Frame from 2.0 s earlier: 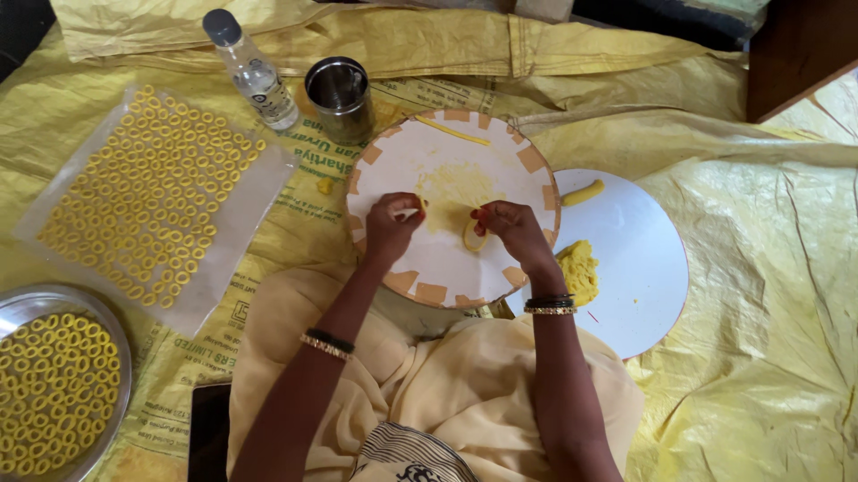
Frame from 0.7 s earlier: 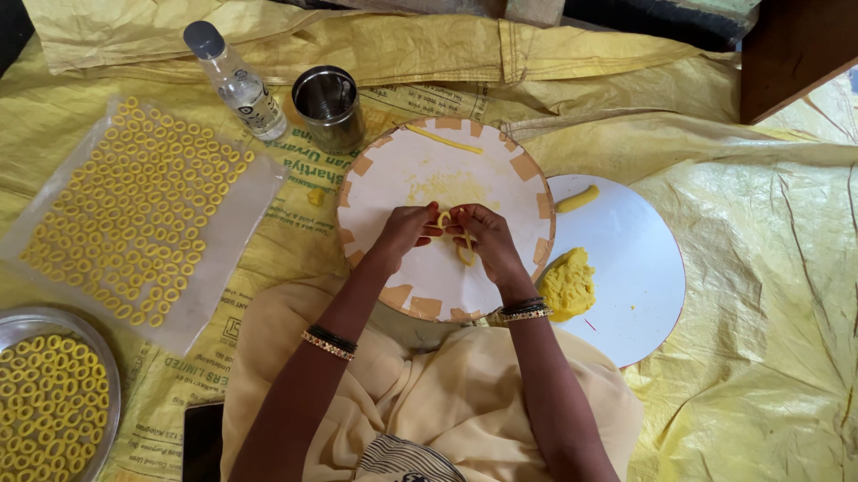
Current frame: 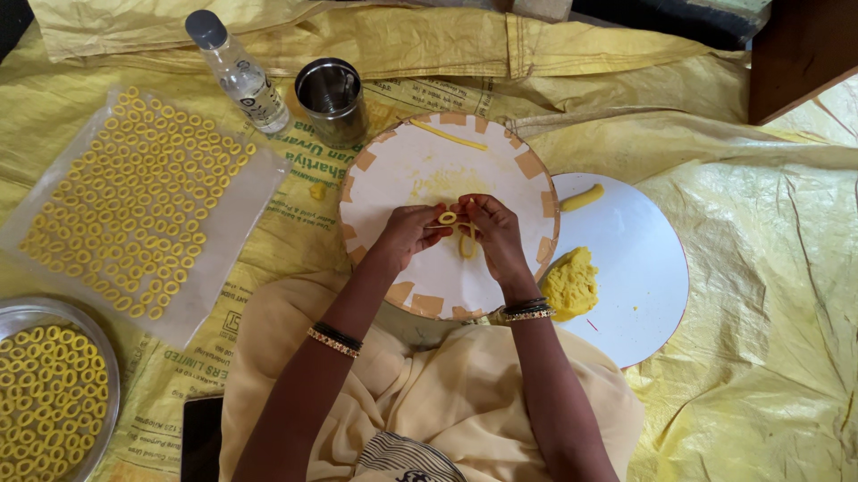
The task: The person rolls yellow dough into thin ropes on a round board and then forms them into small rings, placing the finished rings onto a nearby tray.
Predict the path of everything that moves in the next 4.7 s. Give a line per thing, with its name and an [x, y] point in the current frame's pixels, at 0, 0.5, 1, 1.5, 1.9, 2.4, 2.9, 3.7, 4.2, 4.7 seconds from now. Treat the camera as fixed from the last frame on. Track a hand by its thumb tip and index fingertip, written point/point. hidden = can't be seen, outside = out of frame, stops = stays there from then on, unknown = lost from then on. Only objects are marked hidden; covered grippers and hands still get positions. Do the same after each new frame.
thin yellow dough rope: [466, 241] [472, 247] [475, 246] [466, 224] [463, 228] [458, 211] [462, 204] [463, 215] [463, 227] [480, 225]
small yellow dough ring: [448, 217] [420, 180] [386, 164] stops
left hand: [439, 207]/[445, 212] [425, 177]/[425, 167] [380, 156]/[387, 141] [456, 212]/[463, 198] [446, 223]/[456, 221] [429, 210]/[442, 200] [440, 212]/[451, 214] [455, 207]/[459, 196] [454, 220]/[460, 212] [447, 200]/[443, 185]
right hand: [472, 205]/[462, 202] [478, 209]/[469, 210] [480, 210]/[470, 209] [473, 223]/[472, 195] [462, 231]/[465, 191] [462, 227]/[460, 223] [476, 210]/[465, 204] [463, 228]/[456, 227] [465, 228]/[457, 233] [480, 215]/[471, 220]

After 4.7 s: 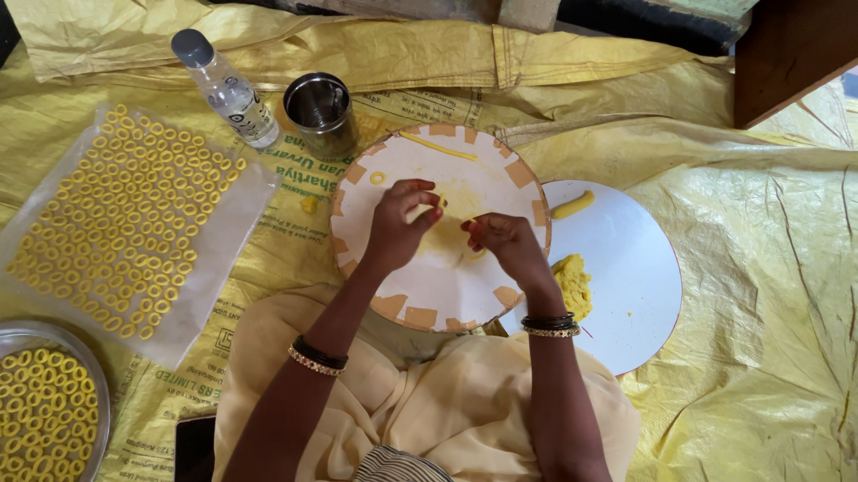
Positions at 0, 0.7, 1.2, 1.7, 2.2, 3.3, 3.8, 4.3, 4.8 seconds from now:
thin yellow dough rope: [472, 236] [467, 243] [466, 243] [468, 229] [468, 237] [474, 244] [475, 247] [462, 232] [453, 241]
small yellow dough ring: [441, 202] [440, 199] [441, 197] [456, 222] [452, 224] [362, 192] stops
left hand: [438, 211]/[435, 197] [433, 209]/[436, 202] [442, 220]/[443, 196] [446, 221]/[453, 216] [438, 220]/[442, 226] [366, 193]/[367, 187] [360, 186]/[359, 173] [450, 237]/[458, 229] [436, 209]/[441, 206]
right hand: [472, 226]/[463, 231] [471, 226]/[462, 233] [471, 226]/[462, 232] [477, 212]/[463, 215] [474, 216]/[463, 220] [478, 220]/[469, 222] [477, 222]/[468, 219] [458, 240]/[471, 196] [456, 239]/[454, 232]

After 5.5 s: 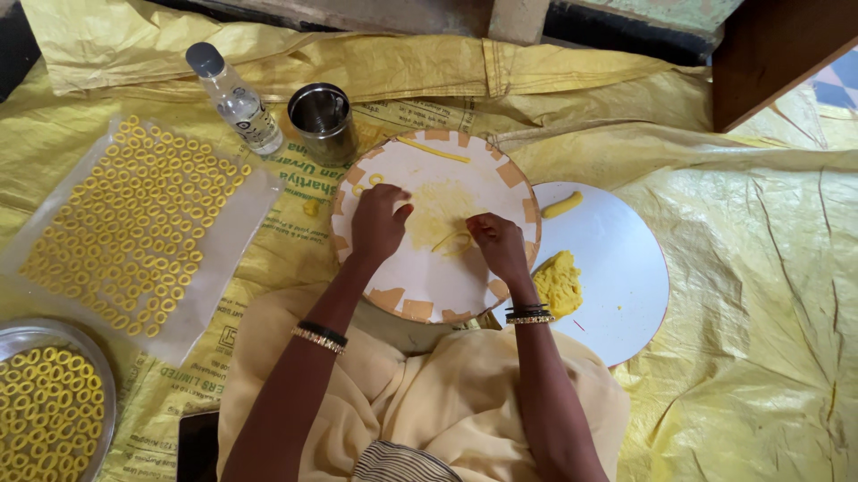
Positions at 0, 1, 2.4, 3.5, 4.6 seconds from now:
left hand: [408, 208]/[406, 199] [414, 218]/[406, 189] [199, 378]/[219, 335] [389, 330]/[396, 293] [481, 191]/[475, 145]
right hand: [473, 225]/[470, 221] [536, 279]/[529, 269] outside [585, 470]/[561, 458] [486, 230]/[486, 218]

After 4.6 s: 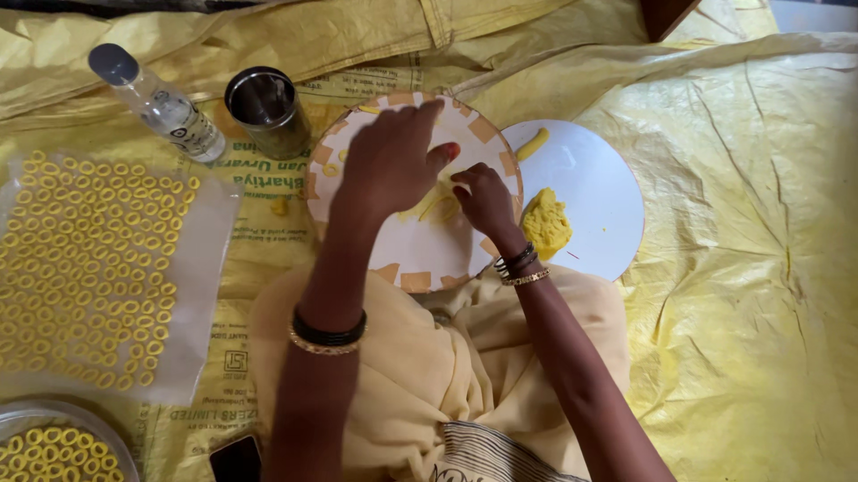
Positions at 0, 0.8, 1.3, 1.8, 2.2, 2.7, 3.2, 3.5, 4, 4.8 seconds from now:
thin yellow dough rope: [436, 208] [437, 202] [450, 172] [449, 180] [441, 175] [454, 171] [455, 172] [475, 175] [470, 179] [463, 183]
left hand: [453, 151]/[434, 104] [419, 184]/[417, 183] [442, 197]/[447, 203] [433, 180]/[437, 178] [432, 180]/[438, 175] [447, 197]/[455, 185] [447, 198]/[449, 191] [437, 175]/[443, 161] [429, 172]/[433, 155] [435, 184]/[428, 178]
right hand: [456, 190]/[452, 179] [451, 211]/[449, 204] [467, 192]/[462, 185] [458, 191]/[445, 190] [442, 201]/[436, 206] [455, 207]/[450, 211] [457, 208]/[452, 212] [473, 190]/[464, 196] [467, 194]/[457, 200] [463, 196]/[453, 202]

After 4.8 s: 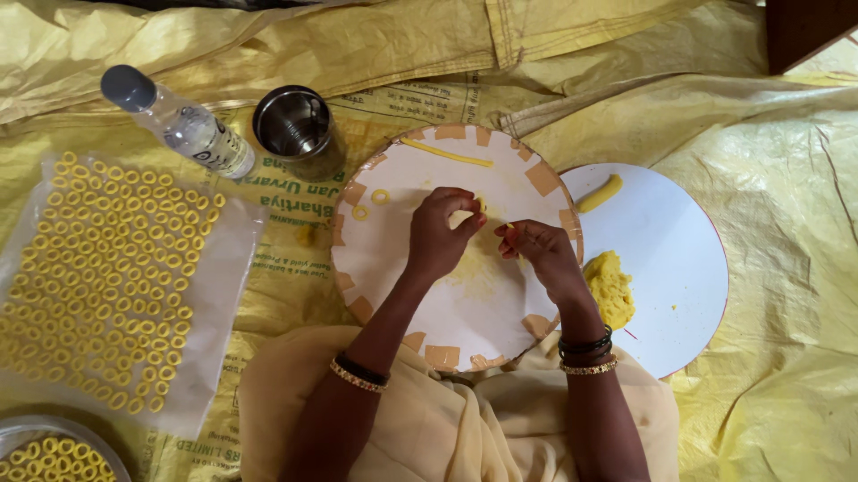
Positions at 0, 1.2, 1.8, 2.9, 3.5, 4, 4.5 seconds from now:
thin yellow dough rope: [515, 241] [519, 246] [504, 237] [495, 221] [501, 229] hidden hidden
small yellow dough ring: [480, 205] [390, 174] [378, 198] stops
left hand: [480, 216]/[473, 209] [384, 177]/[387, 171] [495, 240]/[504, 224] [485, 220]/[496, 210] [492, 236]/[498, 227] [485, 215]/[491, 200] [476, 216]/[481, 190]
right hand: [510, 233]/[498, 235] [512, 232]/[500, 233] [508, 251]/[511, 205] [499, 243]/[494, 234] [503, 247]/[496, 242] [521, 230]/[512, 230] [511, 234]/[501, 236]

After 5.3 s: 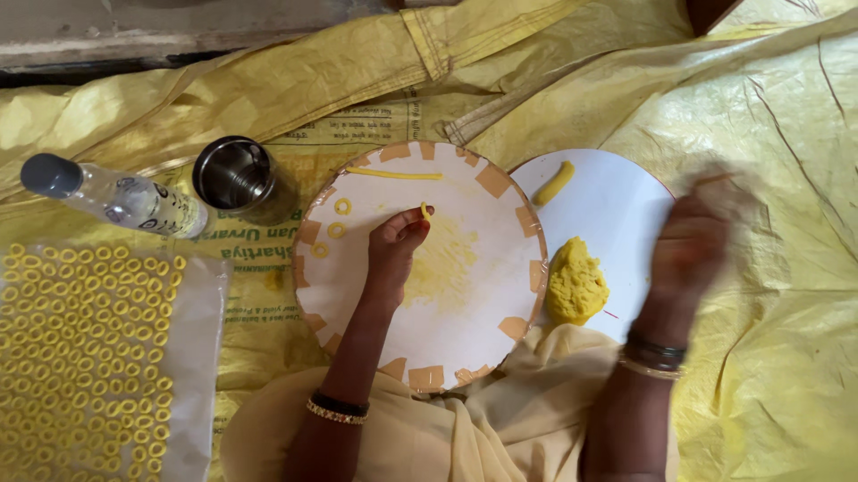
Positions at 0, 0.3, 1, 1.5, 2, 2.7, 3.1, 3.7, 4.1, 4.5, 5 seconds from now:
small yellow dough ring: [426, 212] [435, 214] [451, 228] [461, 220] [457, 225] [443, 219] [375, 213] [370, 217] [370, 217] [370, 217] hidden
thicker yellow dough rope: [394, 174] [394, 174] [394, 174] [394, 174] [394, 174] [394, 174] [394, 174] [394, 174] [402, 172] [404, 191] [473, 239]
left hand: [427, 225]/[431, 212] [432, 225]/[437, 217] [446, 233]/[450, 226] [451, 231]/[461, 222] [455, 238]/[458, 227] [442, 223]/[436, 210] [380, 209]/[376, 195] [342, 180]/[330, 162] [360, 179]/[344, 159] [379, 180]/[356, 152] [413, 192]/[391, 152]
right hand: [701, 230]/[693, 208] [654, 202]/[641, 191] [470, 238]/[466, 217] [461, 237]/[473, 222] [468, 234]/[467, 225] [477, 230]/[471, 221] [477, 234]/[470, 228] [480, 225]/[483, 217] [455, 178]/[456, 166] [452, 170]/[456, 164] [529, 230]/[530, 218]

